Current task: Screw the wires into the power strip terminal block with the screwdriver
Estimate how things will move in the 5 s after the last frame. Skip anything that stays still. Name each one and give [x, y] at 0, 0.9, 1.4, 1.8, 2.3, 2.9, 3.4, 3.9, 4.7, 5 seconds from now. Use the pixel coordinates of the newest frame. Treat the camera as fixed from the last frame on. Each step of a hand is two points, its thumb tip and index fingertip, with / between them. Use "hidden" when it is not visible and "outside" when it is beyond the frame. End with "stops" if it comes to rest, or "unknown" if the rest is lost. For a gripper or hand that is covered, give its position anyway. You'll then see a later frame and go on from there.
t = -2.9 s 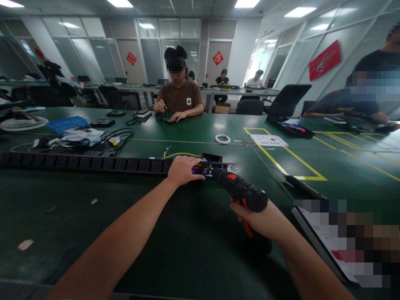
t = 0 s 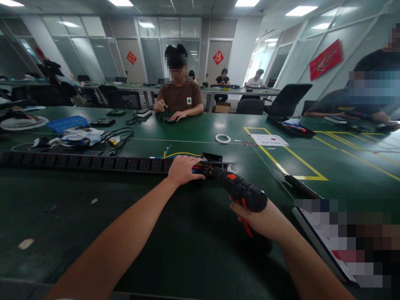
right hand: [232, 207]/[232, 203] [231, 207]/[232, 203] [231, 208]/[232, 204] [232, 208]/[231, 201] [231, 207]/[232, 204] [231, 207]/[238, 209] [232, 207]/[237, 209] [232, 207]/[237, 209] [232, 206]/[233, 204] [232, 208]/[231, 203]

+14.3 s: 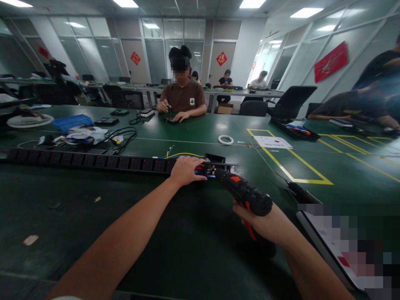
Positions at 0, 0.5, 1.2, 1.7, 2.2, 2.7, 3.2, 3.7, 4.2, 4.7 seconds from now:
black and orange cordless screwdriver: [252, 202] [252, 201] [252, 201] [252, 202] [252, 202] [254, 201] [257, 197] [259, 196] [258, 196] [255, 199]
right hand: [234, 209]/[236, 207] [234, 209]/[234, 205] [235, 210]/[237, 207] [235, 209]/[236, 207] [235, 210]/[236, 206] [235, 209]/[236, 207] [237, 206]/[235, 199] [239, 204]/[238, 200] [238, 206]/[238, 203] [235, 208]/[233, 201]

